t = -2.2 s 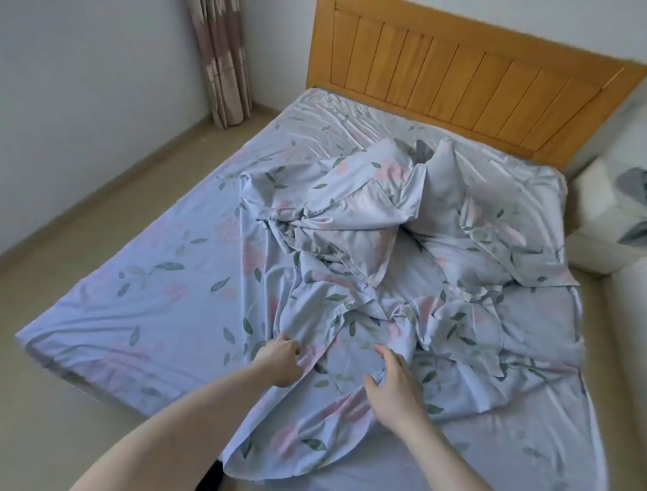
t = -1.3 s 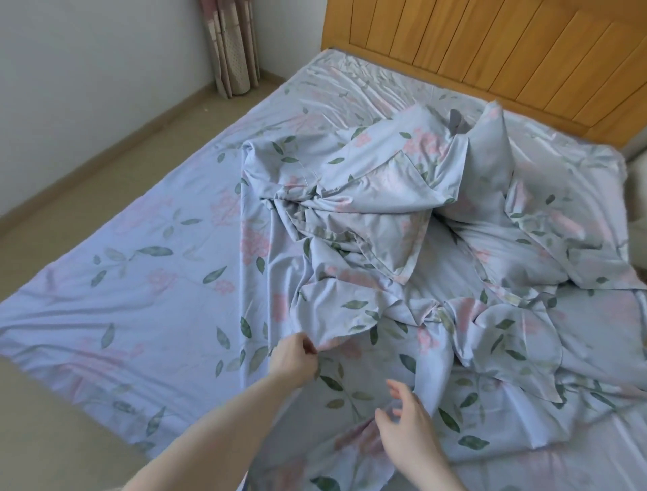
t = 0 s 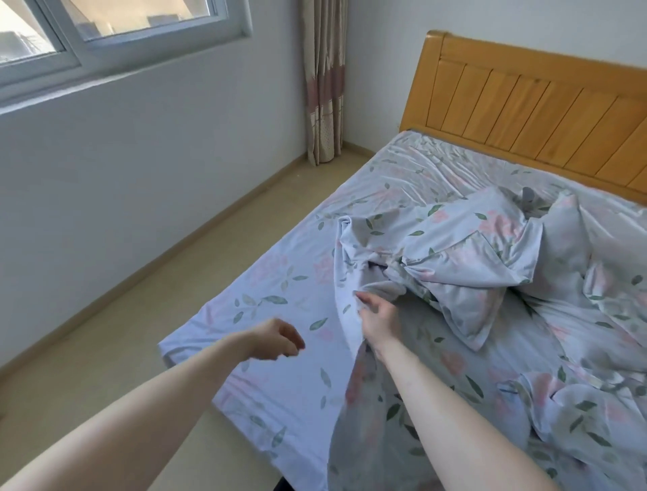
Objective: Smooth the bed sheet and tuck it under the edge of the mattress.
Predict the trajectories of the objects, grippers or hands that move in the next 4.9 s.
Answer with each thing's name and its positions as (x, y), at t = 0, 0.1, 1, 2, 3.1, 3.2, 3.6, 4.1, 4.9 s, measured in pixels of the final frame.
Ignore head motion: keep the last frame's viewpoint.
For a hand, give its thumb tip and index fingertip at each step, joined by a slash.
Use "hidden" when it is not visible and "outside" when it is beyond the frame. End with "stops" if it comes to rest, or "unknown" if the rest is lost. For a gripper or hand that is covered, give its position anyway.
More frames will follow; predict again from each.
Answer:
floral flat bed sheet: (445, 354) (436, 345) (430, 352) (375, 337) (263, 321) (261, 322) (286, 334) (276, 319) (291, 327)
left hand: (293, 349)/(301, 348) (282, 305)/(286, 305) (270, 287)/(272, 300) (228, 273)/(237, 286) (103, 256)/(116, 270) (104, 263)/(119, 277) (78, 291)/(91, 255) (126, 285)/(138, 285) (69, 287)/(54, 283)
right hand: (355, 307)/(349, 296) (327, 304)/(314, 296) (312, 356)/(320, 343) (298, 365)/(304, 369) (126, 295)/(147, 279) (123, 341)/(163, 310) (185, 324)/(178, 327) (163, 299)/(166, 305) (248, 346)/(241, 355)

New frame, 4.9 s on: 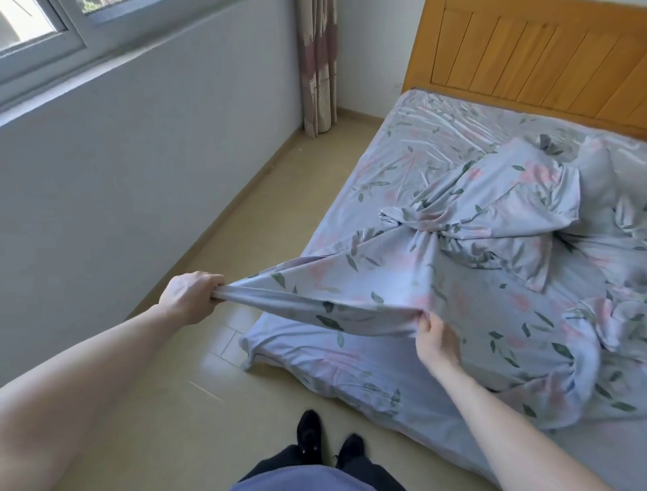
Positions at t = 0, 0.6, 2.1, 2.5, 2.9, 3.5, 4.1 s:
floral flat bed sheet: (480, 294) (449, 306) (313, 299) (324, 296) (324, 296) (314, 290) (327, 298)
left hand: (219, 295)/(209, 294) (152, 273)/(161, 269) (153, 359)/(165, 356) (204, 362)/(210, 354) (247, 313)/(247, 306) (241, 264)/(237, 272) (241, 364)/(238, 355)
right hand: (423, 319)/(414, 329) (361, 355)/(387, 362) (287, 409)/(284, 408) (280, 391)/(277, 386) (274, 336)/(283, 341) (279, 327)/(275, 338) (271, 353)/(278, 353)

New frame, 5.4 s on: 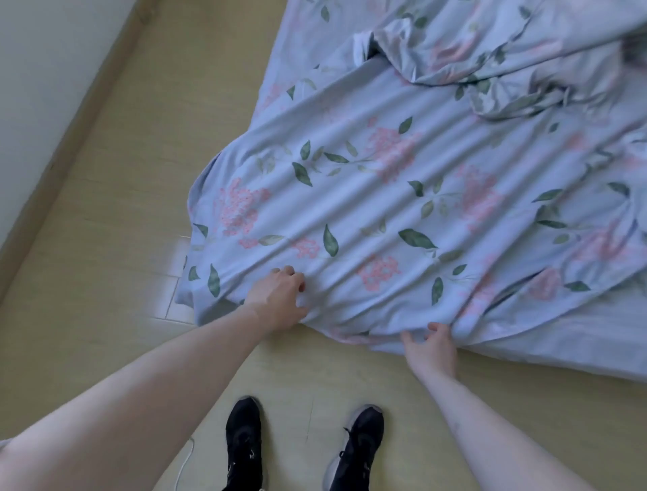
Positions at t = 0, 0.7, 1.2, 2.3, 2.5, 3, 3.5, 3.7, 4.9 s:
floral flat bed sheet: (455, 177) (510, 199) (530, 203) (583, 200) (598, 203) (631, 200) outside (636, 226) outside
left hand: (305, 304)/(301, 286) (331, 299)/(334, 304) (350, 324)/(357, 320) (492, 312)/(490, 312) (503, 318)/(504, 319) (610, 361)/(598, 340) (579, 403)/(584, 406) (572, 414)/(578, 416) outside
right hand: (403, 330)/(427, 328) (462, 340)/(460, 354) (517, 396)/(545, 410) (566, 320)/(556, 327) (571, 311)/(568, 315) outside outside outside outside

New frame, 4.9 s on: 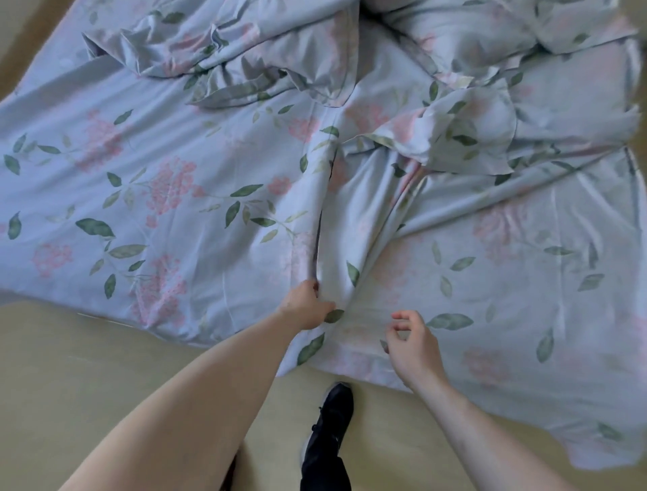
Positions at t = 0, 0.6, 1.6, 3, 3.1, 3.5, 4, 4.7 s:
floral flat bed sheet: (298, 172) (290, 173) (325, 175) (535, 187) (543, 184) (477, 183) (427, 167) (448, 163)
left hand: (334, 303)/(322, 292) (378, 376)/(385, 366) (300, 431)/(299, 436) outside/(494, 472) outside outside outside outside
right hand: (391, 323)/(391, 315) (388, 304)/(412, 269) (522, 458)/(506, 445) outside outside outside/(575, 441) outside outside

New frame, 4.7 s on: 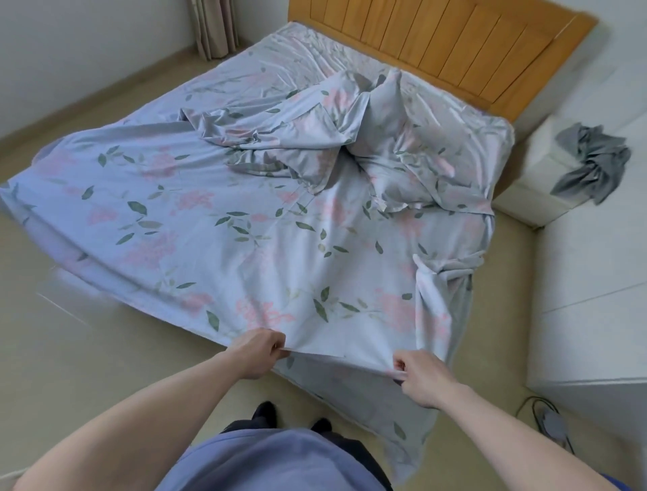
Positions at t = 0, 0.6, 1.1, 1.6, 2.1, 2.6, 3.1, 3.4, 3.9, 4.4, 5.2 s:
floral flat bed sheet: (298, 223) (318, 235) (368, 250) (376, 252) (391, 270) (399, 276) (395, 280) (404, 281) (401, 285) (425, 289) (397, 301)
left hand: (287, 348)/(270, 353) (277, 359)/(277, 364) (392, 386)/(391, 384) (392, 386)/(395, 392) (373, 400)/(371, 408) (436, 421)/(441, 429) (437, 426)/(442, 439) (411, 435)/(411, 450) (420, 446)/(419, 461) (423, 463)/(437, 471) (397, 467)/(404, 469)
right hand: (413, 378)/(409, 377) (443, 393)/(437, 391) (460, 404)/(455, 408) (474, 376)/(463, 377) (539, 400)/(552, 412) (523, 453)/(538, 454) (558, 451)/(548, 450) (547, 455)/(555, 455) outside outside outside

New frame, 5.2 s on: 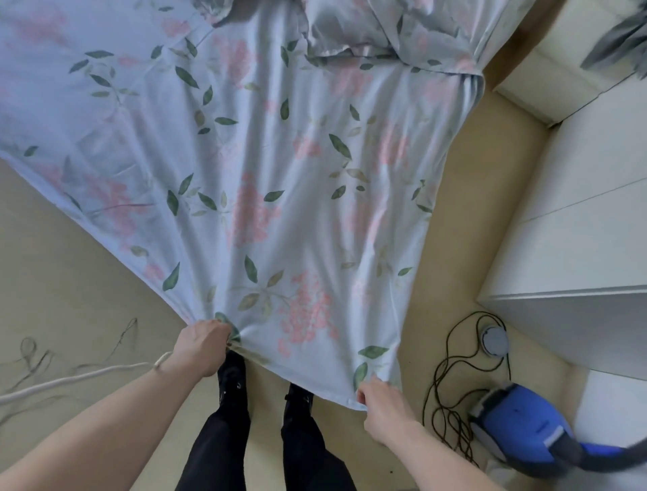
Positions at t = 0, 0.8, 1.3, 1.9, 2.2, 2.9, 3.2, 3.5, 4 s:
floral flat bed sheet: (233, 132) (210, 103) (210, 103) (212, 100) (208, 100) (200, 99) (205, 101) (198, 96) (203, 83)
left hand: (211, 340)/(220, 344) (262, 274)/(257, 276) (129, 212)/(122, 215) (114, 214)/(112, 220) (113, 219)/(108, 227) (105, 224)/(99, 231) (95, 195)/(78, 170) (108, 210)/(93, 205) (135, 167)/(130, 174)
right hand: (383, 409)/(363, 402) (331, 331)/(319, 321) (242, 250)/(245, 242) (178, 236)/(195, 228) (174, 235)/(179, 237) (172, 239)/(181, 243) (181, 231)/(189, 228) (222, 283)/(247, 272) (284, 247)/(295, 242)

